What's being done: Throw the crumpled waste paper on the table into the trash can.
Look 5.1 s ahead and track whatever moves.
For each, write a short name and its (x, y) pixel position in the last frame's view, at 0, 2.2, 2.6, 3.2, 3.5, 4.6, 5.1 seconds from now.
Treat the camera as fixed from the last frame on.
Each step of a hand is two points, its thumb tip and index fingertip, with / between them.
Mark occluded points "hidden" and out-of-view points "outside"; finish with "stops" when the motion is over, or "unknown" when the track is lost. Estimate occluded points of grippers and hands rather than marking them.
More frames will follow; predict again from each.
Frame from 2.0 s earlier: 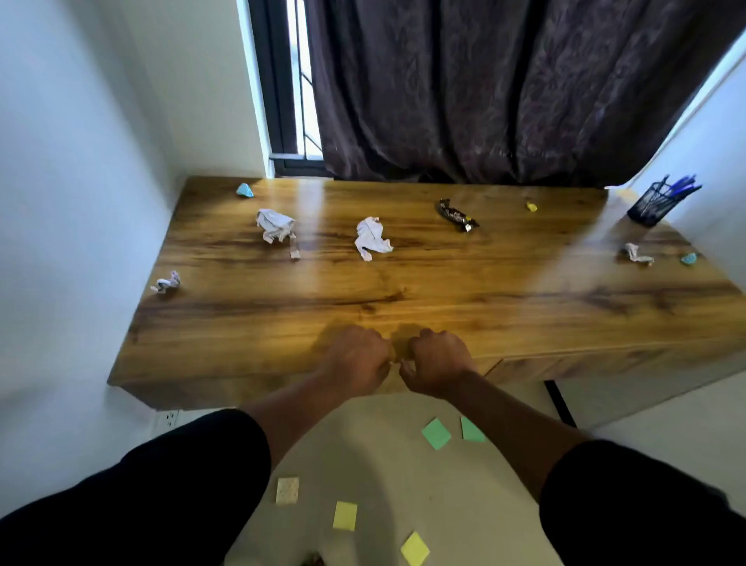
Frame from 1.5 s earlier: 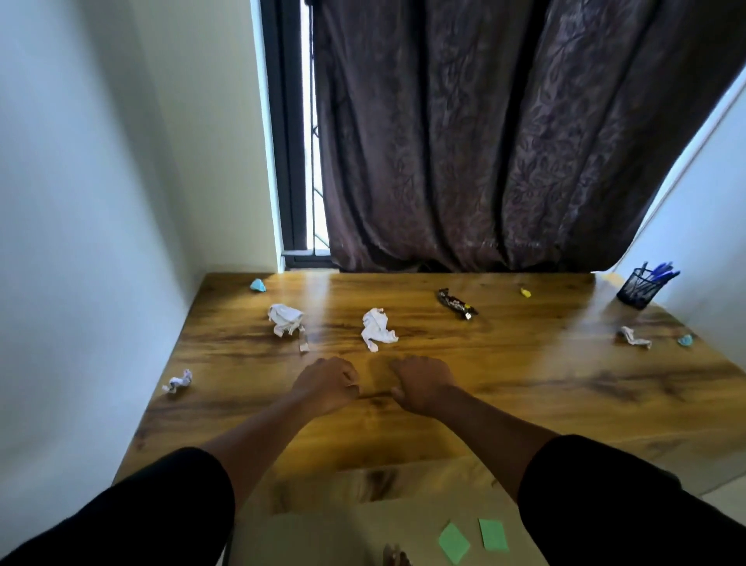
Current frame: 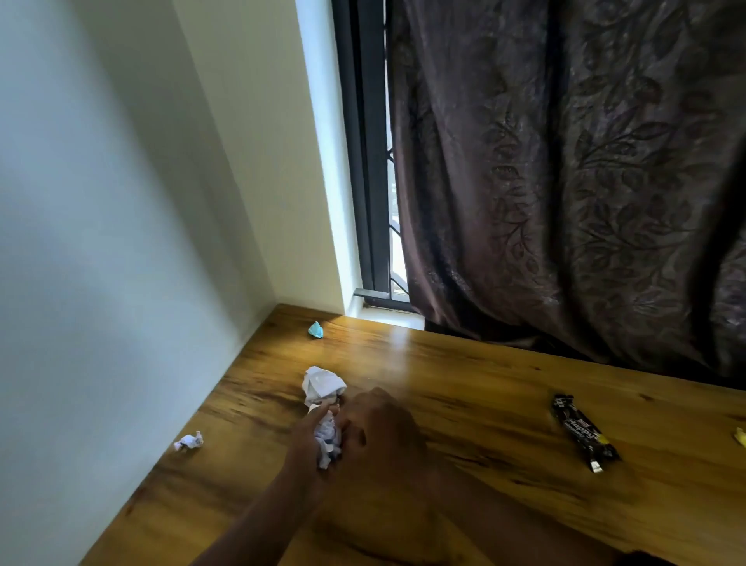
crumpled white paper: (328, 439) (148, 534) (104, 562) hidden hidden hidden hidden
large crumpled white paper: (323, 385) (184, 485) (153, 503) (241, 465) (256, 430) (287, 423) (288, 423)
small crumpled white paper: (189, 441) (189, 441) (200, 442) (206, 453) hidden hidden hidden
crumpled blue paper: (316, 330) (316, 330) (316, 330) (316, 330) (316, 330) (316, 330) (308, 354)
left hand: (336, 402)/(345, 416) (148, 464)/(210, 465) (101, 471)/(142, 491) (216, 427)/(228, 438) (244, 398)/(263, 426) (277, 387)/(282, 414) (278, 385)/(282, 413)
right hand: (344, 419)/(342, 423) (196, 441)/(182, 428) (192, 446)/(183, 448) (186, 468)/(184, 445) (233, 451)/(231, 446) (312, 362)/(302, 318) (314, 360)/(307, 355)

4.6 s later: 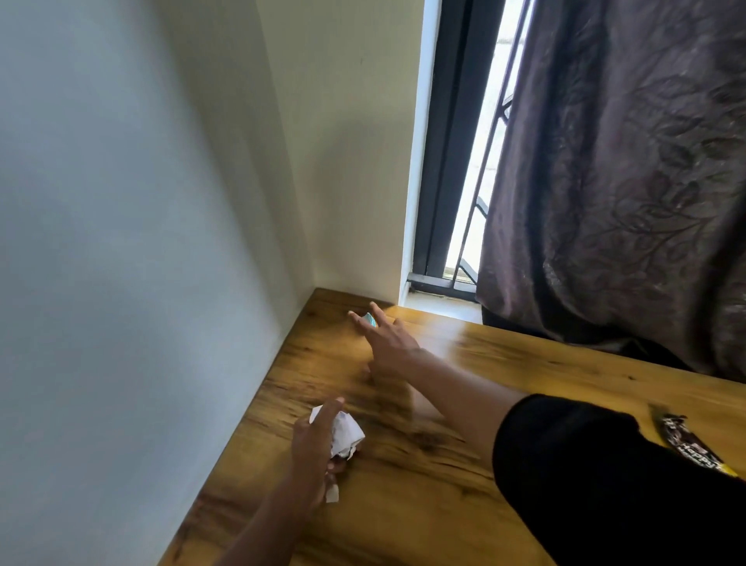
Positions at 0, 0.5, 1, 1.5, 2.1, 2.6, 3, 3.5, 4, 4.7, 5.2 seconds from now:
large crumpled white paper: (342, 433) (342, 433) (362, 440) (460, 442) (559, 476) (585, 481) (599, 494) (594, 501) outside outside outside
crumpled blue paper: (369, 320) (373, 356) (379, 413) (454, 444) (539, 480) (562, 482) hidden hidden hidden hidden hidden
black candy wrapper: (694, 446) (694, 446) (694, 446) (694, 446) (674, 431) (666, 450) (592, 453) (549, 505) outside outside outside
left hand: (343, 402)/(342, 428) (344, 399)/(341, 425) (353, 390)/(382, 419) (463, 404)/(489, 439) (565, 446)/(566, 472) (592, 447)/(592, 476) (600, 423)/(641, 452) (576, 448)/(622, 518) outside outside outside
right hand: (367, 362)/(353, 310) (373, 362)/(363, 355) (376, 426)/(386, 407) (452, 468)/(446, 444) (705, 457)/(705, 425) (709, 453)/(710, 451) (653, 480)/(664, 466) (611, 550)/(586, 520) outside outside outside

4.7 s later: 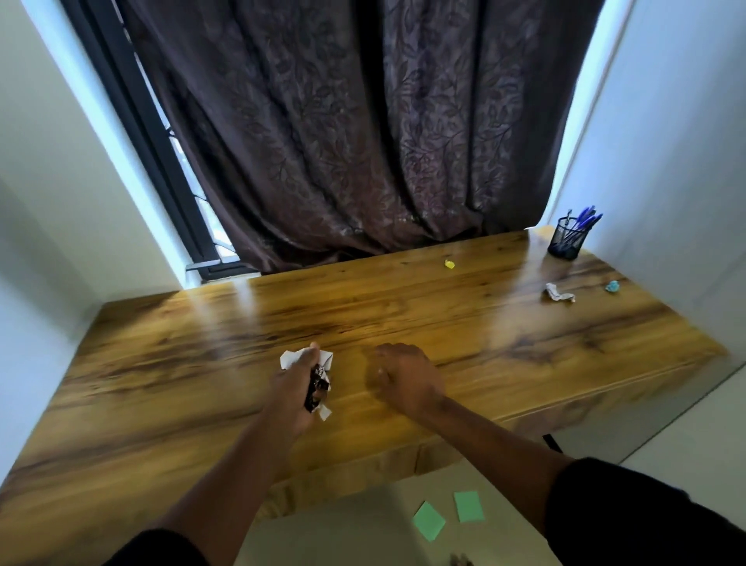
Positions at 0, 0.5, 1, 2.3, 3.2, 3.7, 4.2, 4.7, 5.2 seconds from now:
large crumpled white paper: (308, 363) (407, 340) (433, 361) (472, 287) (499, 273) (504, 275) (499, 273) (457, 263) (437, 261)
black candy wrapper: (316, 387) (415, 361) hidden (471, 305) (504, 288) (508, 288) (501, 286) (481, 284) (461, 282)
twisted white paper scrap: (559, 294) (559, 294) (559, 294) (520, 276) (511, 279) (511, 281) (502, 273) hidden hidden
crumpled teal paper ball: (612, 286) (612, 286) (612, 286) (612, 286) (612, 286) (573, 271) (528, 255) (468, 271) (450, 276)
left hand: (320, 349)/(320, 362) (418, 332)/(413, 340) (445, 352)/(438, 336) (484, 283)/(478, 285) (513, 263)/(513, 276) (512, 268)/(512, 273) (502, 259)/(506, 268) (450, 260)/(474, 260) (419, 267)/(445, 263)
right hand: (381, 370)/(373, 357) (515, 324)/(521, 291) (522, 328)/(542, 286) (521, 279)/(514, 280) (519, 269)/(519, 265) (607, 285)/(602, 275) (517, 255)/(520, 252) (463, 265)/(461, 264) (442, 281)/(428, 265)

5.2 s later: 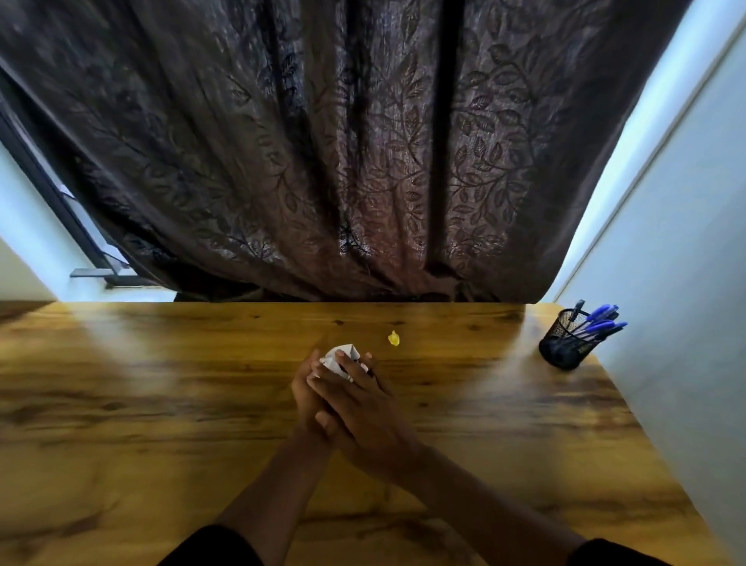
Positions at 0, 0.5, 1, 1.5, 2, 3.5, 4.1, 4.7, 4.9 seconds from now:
large crumpled white paper: (339, 361) (334, 360) (328, 367) (318, 377) (321, 383) outside outside outside outside
black candy wrapper: (359, 401) (338, 396) (337, 397) (322, 407) (323, 415) outside outside outside outside
crumpled teal paper ball: (352, 388) (329, 384) (334, 380) (317, 396) (318, 405) hidden outside outside outside
crumpled yellow paper scrap: (394, 338) (394, 338) (394, 338) (394, 338) (380, 360) outside outside hidden hidden
left hand: (323, 356)/(355, 361) (318, 333)/(357, 346) (350, 350)/(353, 344) (318, 348)/(336, 362) (319, 356)/(339, 372) outside outside outside outside
right hand: (321, 408)/(314, 371) (327, 396)/(329, 364) (326, 389)/(334, 335) (398, 356)/(391, 327) (389, 368)/(382, 362) outside outside outside outside

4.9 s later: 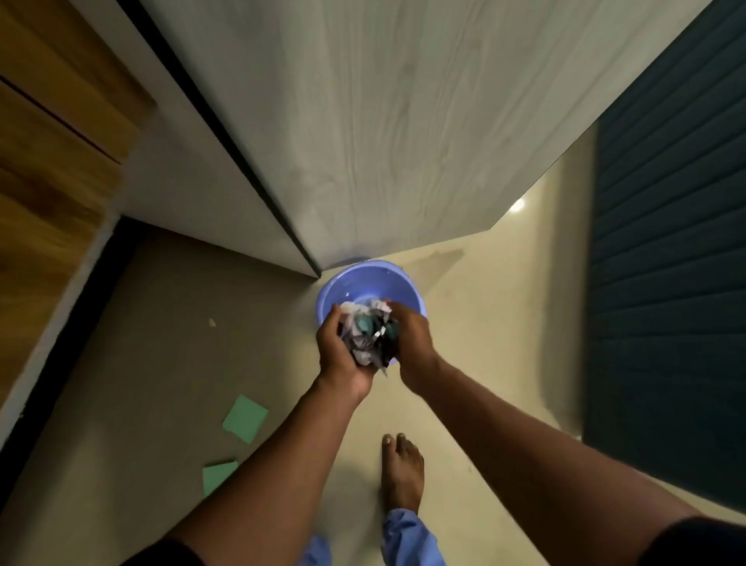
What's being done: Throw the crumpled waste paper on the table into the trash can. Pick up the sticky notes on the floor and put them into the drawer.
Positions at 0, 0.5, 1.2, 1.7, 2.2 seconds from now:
black candy wrapper: (386, 340) (374, 326) stops
left hand: (342, 306)/(371, 306) (348, 311)/(366, 316) (329, 355)/(354, 359) outside unknown
right hand: (382, 309)/(371, 313) (395, 312)/(390, 323) (385, 333)/(374, 341) (253, 468)/(261, 476) outside

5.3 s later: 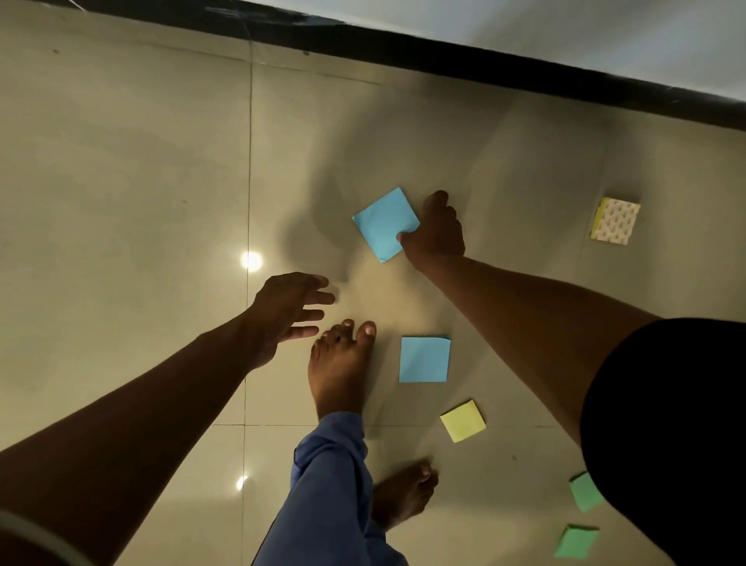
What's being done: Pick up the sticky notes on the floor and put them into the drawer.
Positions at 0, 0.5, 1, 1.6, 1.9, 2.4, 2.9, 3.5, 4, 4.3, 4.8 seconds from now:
blue sticky note pad: (386, 223) (382, 229) (364, 296) (345, 336) (344, 356) (349, 369) (387, 389) (444, 408) (426, 413) (439, 437) (514, 458)
blue sticky note pad: (424, 359) (424, 359) (424, 359) (424, 359) (407, 364) (425, 372) (447, 402) (444, 410) (426, 412) (438, 436) (511, 458)
left hand: (322, 275)/(335, 278) (334, 263)/(331, 260) (372, 287)/(375, 279) (348, 332)/(347, 320) (347, 352)/(345, 340) (355, 368)/(352, 353) (391, 369)/(407, 369) (462, 426)/(442, 394) (443, 404)/(415, 367) (460, 428)/(446, 407) (534, 475)/(522, 452)
right hand: (400, 237)/(431, 205) (407, 236)/(404, 227) (394, 272)/(384, 263) (426, 374)/(424, 342) (424, 375)/(413, 338) (442, 369)/(434, 353) (479, 396)/(483, 387) (478, 405)/(490, 398) (506, 437)/(513, 428) (519, 463)/(525, 455) (556, 489)/(561, 484)

